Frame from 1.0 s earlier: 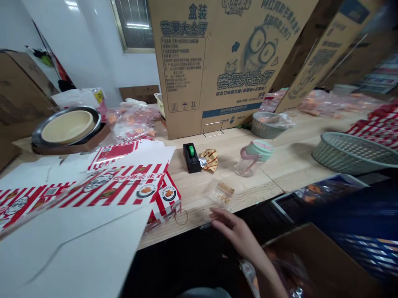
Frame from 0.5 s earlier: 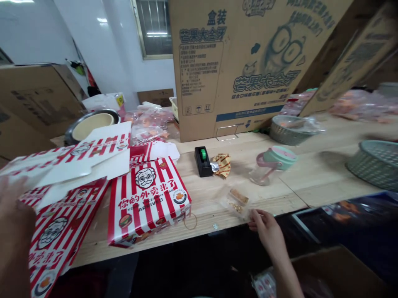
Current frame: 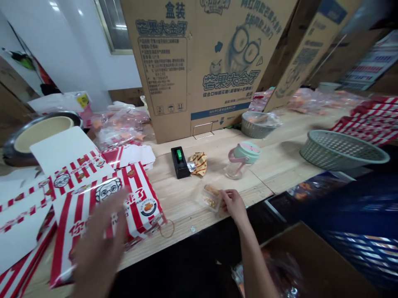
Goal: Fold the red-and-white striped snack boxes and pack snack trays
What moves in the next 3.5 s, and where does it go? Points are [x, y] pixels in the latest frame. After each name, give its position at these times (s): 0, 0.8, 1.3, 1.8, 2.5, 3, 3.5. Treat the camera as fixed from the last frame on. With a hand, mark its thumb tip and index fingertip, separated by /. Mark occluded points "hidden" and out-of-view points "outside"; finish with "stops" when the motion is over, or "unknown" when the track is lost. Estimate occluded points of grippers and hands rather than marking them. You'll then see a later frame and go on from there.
clear plastic snack tray: [210, 199] [234, 192] [235, 198] [235, 201] [213, 211] [203, 214] [201, 212]
brown snack bar: [212, 190] [242, 191] [245, 193] [248, 192] [220, 200] [212, 205] [211, 210]
left hand: [119, 213]/[120, 191] [204, 175]/[200, 169] unknown
right hand: [221, 189]/[223, 191] [251, 198]/[253, 204] [260, 207]/[261, 213] [268, 216]/[269, 223] [236, 204]/[225, 192] [220, 204]/[216, 198] [221, 212]/[216, 209]

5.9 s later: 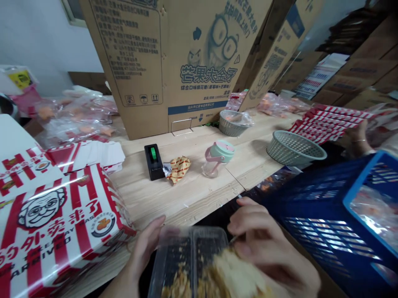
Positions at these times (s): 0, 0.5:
clear plastic snack tray: [190, 267] [191, 195]
brown snack bar: [235, 275] [204, 189]
left hand: [171, 277]/[159, 217] [187, 202]/[178, 182]
right hand: [237, 238]/[231, 238] [207, 193]/[208, 191]

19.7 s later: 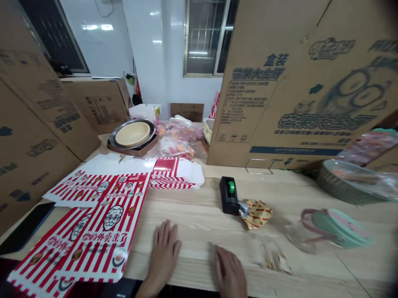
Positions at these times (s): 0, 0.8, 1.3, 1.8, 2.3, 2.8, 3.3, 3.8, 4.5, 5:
stack of flat striped box blanks: [96, 232] [96, 232] [81, 229] [82, 228] stops
small red striped carton: [169, 166] [169, 166] [169, 166] [169, 166] [167, 165] [185, 235] [161, 266] [158, 274] [166, 268] [169, 282]
left hand: [176, 238]/[177, 225] [178, 241]/[180, 227] [128, 207]/[121, 199] [145, 186]/[141, 177] [161, 173]/[167, 171] [164, 263]/[174, 255] [164, 222]/[160, 232] [165, 240]/[160, 254] [150, 249]/[143, 226] [151, 243]/[156, 236]

